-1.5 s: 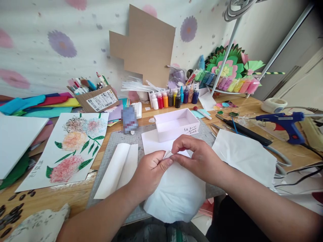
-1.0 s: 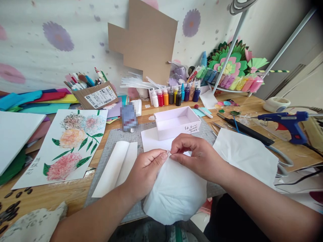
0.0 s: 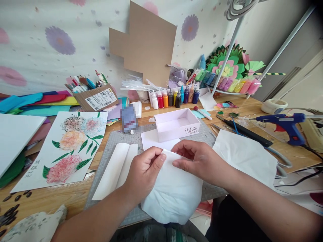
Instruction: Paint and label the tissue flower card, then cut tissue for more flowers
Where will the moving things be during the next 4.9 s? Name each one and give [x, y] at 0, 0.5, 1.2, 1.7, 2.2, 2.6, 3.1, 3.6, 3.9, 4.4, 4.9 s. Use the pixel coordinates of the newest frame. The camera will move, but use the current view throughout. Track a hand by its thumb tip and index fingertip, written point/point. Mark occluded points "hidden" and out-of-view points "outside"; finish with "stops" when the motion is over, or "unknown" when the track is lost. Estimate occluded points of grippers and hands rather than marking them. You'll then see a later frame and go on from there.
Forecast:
white tissue stack: [172, 188] [171, 189] [172, 179] [178, 163] [175, 161] [180, 161] [178, 158] [175, 152] [177, 151] [176, 148] [179, 152]
left hand: [165, 154]/[164, 163] [163, 151]/[156, 163] [163, 149]/[160, 155] [164, 152]/[162, 155] [162, 147]/[160, 144] [162, 151]/[161, 155] [166, 152]/[169, 146] [164, 148]/[167, 146] [167, 149]/[169, 146] [167, 148]/[168, 145] [166, 149]/[167, 151]
right hand: [172, 162]/[172, 156] [172, 159]/[183, 170] [180, 157]/[187, 168] [195, 146]/[194, 148] [188, 148]/[184, 152] [190, 146]/[188, 148] [189, 148]/[184, 149] [193, 145]/[190, 149] [194, 148]/[193, 152] [194, 144]/[193, 150] unknown

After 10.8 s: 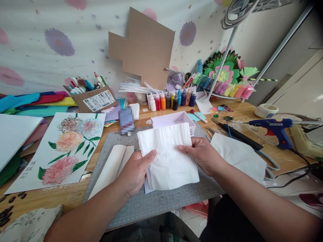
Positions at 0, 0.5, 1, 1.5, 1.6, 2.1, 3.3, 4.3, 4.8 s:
white tissue stack: [169, 157] [170, 160] [172, 161] [172, 164] [172, 164] [170, 166] [159, 142] [169, 155] [151, 144]
white tissue sheet: [239, 157] [239, 157] [239, 157] [239, 157] [239, 157] [239, 157] [239, 157] [239, 140] [171, 154]
left hand: [157, 151]/[162, 147] [159, 152]/[161, 145] [154, 148]/[159, 149] [148, 150]/[150, 147] [147, 149]/[149, 152] [148, 146]/[152, 143] [152, 146]/[151, 138] [161, 153]/[159, 145] [166, 158]/[169, 153]
right hand: [177, 148]/[176, 147] [180, 150]/[176, 151] [179, 153]/[176, 152] [178, 155]/[176, 153] [178, 155]/[175, 153] [176, 157]/[173, 154] [178, 160]/[176, 151] [241, 143]/[243, 148] [167, 190]/[166, 191]

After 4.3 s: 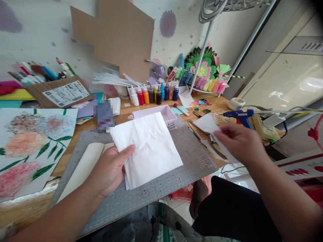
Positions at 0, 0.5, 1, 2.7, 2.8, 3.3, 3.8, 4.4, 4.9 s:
white tissue stack: [149, 149] [129, 139] [131, 141] hidden hidden hidden hidden hidden hidden
white tissue sheet: [212, 129] [149, 147] [152, 169] [144, 183] [148, 180] [146, 174] [150, 173] [150, 181] [151, 186]
left hand: [139, 147]/[139, 140] [143, 152]/[148, 147] [147, 157]/[149, 158] [122, 143]/[141, 154] [115, 142]/[142, 152] [142, 159]/[145, 152] [143, 163]/[148, 152] [137, 153]/[137, 169] [140, 152]/[145, 164]
right hand: [213, 132]/[215, 136] [145, 184]/[144, 185] [159, 149]/[160, 133] [166, 141]/[166, 143] [169, 139]/[167, 142] [201, 134]/[199, 137] [174, 144]/[171, 135] [149, 161]/[147, 158] [151, 163]/[146, 157]

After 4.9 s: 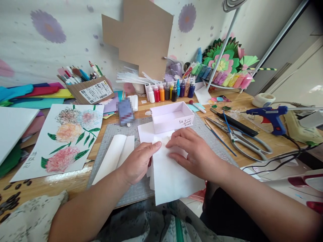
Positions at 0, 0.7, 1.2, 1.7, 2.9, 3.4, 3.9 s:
white tissue stack: hidden hidden hidden hidden [163, 155] [164, 160] [173, 154]
white tissue sheet: [174, 173] [171, 174] [171, 178] [171, 180] hidden [219, 191] hidden
left hand: [163, 143]/[167, 153] [163, 146]/[156, 159] [167, 148]/[168, 147] [166, 148]/[167, 145] [148, 129]/[148, 128] [147, 133]/[149, 132] [157, 137]/[160, 132]
right hand: [172, 154]/[168, 148] [170, 154]/[170, 158] [167, 154]/[166, 159] [172, 162]/[169, 167] unknown

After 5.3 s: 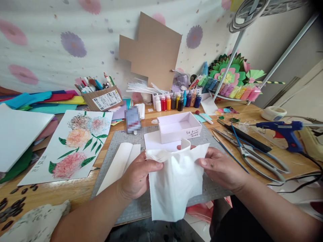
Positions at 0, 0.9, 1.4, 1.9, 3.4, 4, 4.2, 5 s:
white tissue stack: [176, 180] [180, 164] [182, 164] [181, 165] [184, 158] [181, 162] [182, 162] [188, 174]
left hand: [164, 164]/[171, 152] [172, 155]/[173, 147] [174, 157]/[173, 145] [173, 155]/[173, 146] [171, 153]/[177, 153] [171, 155]/[174, 148] [171, 154]/[174, 148] [173, 161]/[176, 155]
right hand: [198, 161]/[188, 156] [195, 148]/[205, 151] [195, 150]/[206, 154] [194, 149]/[203, 151] [191, 156]/[188, 153] [190, 159]/[184, 154] [192, 157]/[186, 155] [201, 161]/[200, 162]

